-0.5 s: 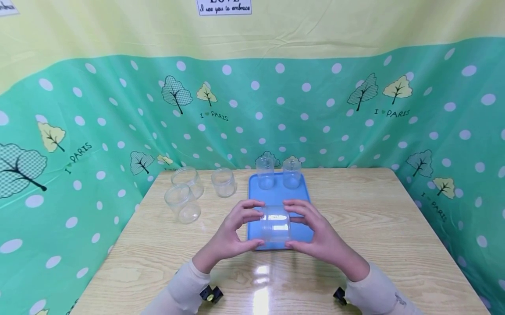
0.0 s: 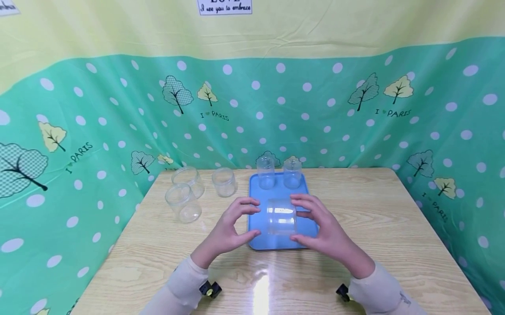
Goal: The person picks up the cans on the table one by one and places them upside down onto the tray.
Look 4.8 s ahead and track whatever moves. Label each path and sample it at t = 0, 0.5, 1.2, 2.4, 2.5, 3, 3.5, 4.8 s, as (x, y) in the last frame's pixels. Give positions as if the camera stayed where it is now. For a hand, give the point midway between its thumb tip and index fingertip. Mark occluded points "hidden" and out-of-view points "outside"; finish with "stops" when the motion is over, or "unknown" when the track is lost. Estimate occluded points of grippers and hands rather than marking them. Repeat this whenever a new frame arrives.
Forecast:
short clear plastic can: (282, 217) (290, 208) (292, 194) (291, 182) (291, 183) (292, 185) (293, 189) (295, 195)
right hand: (289, 222) (297, 213) (298, 196) (288, 183) (288, 182) (289, 183) (289, 187) (289, 194)

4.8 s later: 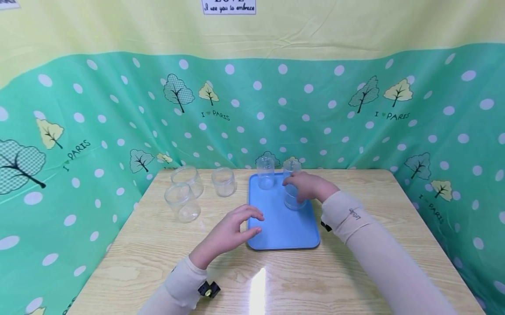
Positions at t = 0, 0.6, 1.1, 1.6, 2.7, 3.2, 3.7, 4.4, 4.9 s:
right hand: (289, 194) (288, 195) (288, 194) (289, 195) (285, 193) (288, 199) (291, 207) (298, 213) (297, 214)

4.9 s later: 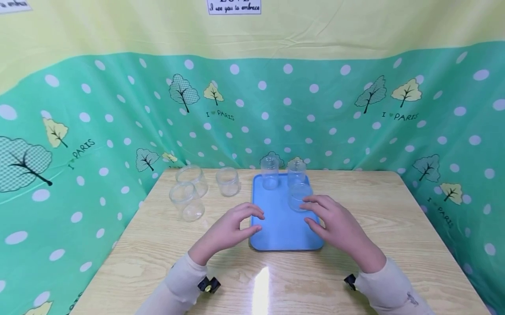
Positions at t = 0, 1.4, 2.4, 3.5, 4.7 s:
left hand: (261, 226) (237, 205) (212, 191) (188, 194) (188, 198)

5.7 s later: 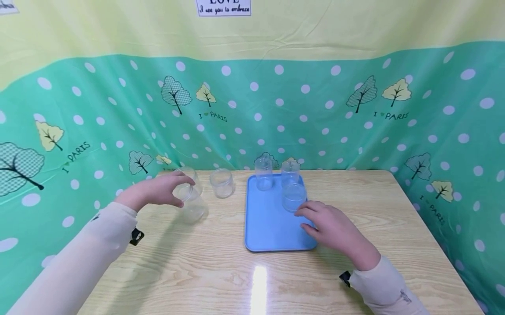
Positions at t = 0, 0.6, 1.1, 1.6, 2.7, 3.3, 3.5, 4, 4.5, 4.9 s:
tall clear plastic can: (190, 201) (200, 199) (208, 197) (217, 195) (229, 194) (237, 198) (239, 199) (243, 201) (248, 198) (252, 201)
left hand: (185, 197) (194, 197) (198, 197) (206, 195) (214, 197) (218, 201) (217, 203) (221, 205) (225, 204) (230, 205)

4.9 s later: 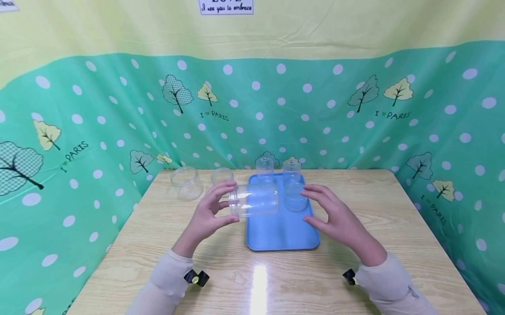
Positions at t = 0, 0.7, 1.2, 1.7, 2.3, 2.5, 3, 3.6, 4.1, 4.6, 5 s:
tall clear plastic can: (255, 200) (265, 206) (269, 210) (271, 212) (273, 213) (273, 214) (274, 214) (274, 214) (275, 211) (281, 205) (282, 200)
left hand: (233, 205) (242, 210) (245, 214) (247, 216) (250, 218) (250, 219) (251, 219) (249, 217) (246, 214) (244, 209) (240, 204)
right hand: (301, 208) (295, 212) (294, 215) (293, 215) (292, 217) (291, 218) (291, 218) (290, 217) (292, 216) (298, 209) (298, 204)

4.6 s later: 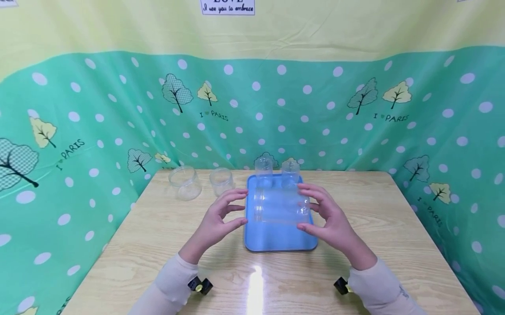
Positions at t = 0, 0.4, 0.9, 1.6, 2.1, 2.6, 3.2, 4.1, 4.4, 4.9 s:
tall clear plastic can: (281, 206) (281, 200) (274, 189) (268, 172) (266, 172) (264, 175) (264, 182) (265, 190) stops
left hand: (243, 210) (240, 204) (238, 205) (243, 213) (247, 216) (250, 220) (251, 222) (253, 224) stops
right hand: (298, 210) (298, 205) (289, 191) (279, 169) (270, 167) (262, 169) (258, 176) (257, 187) stops

